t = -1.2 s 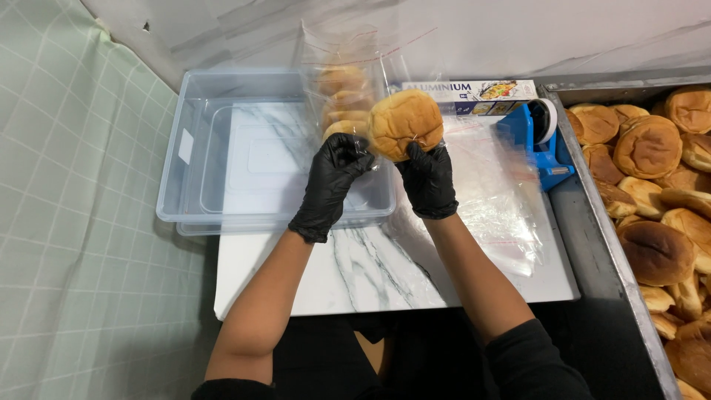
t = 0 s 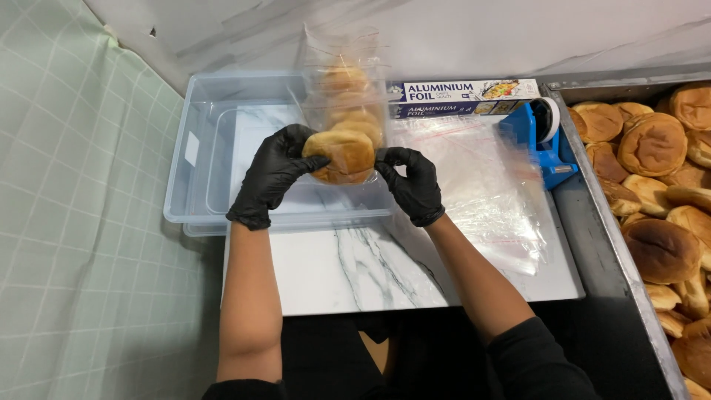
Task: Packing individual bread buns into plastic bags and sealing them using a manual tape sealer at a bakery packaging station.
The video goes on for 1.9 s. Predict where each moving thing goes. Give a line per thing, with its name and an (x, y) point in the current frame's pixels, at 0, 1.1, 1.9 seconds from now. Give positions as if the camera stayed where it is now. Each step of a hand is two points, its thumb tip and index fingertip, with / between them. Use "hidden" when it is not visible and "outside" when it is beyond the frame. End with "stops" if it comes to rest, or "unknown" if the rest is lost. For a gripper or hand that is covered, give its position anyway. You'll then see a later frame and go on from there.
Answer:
bread bun in clear plastic bag: (339, 156) (353, 169) (356, 168)
left hand: (331, 160)/(319, 139) (333, 174)/(321, 165) (362, 180)/(362, 173)
right hand: (377, 162)/(385, 151) (392, 151)/(394, 136) (411, 140)/(415, 123)

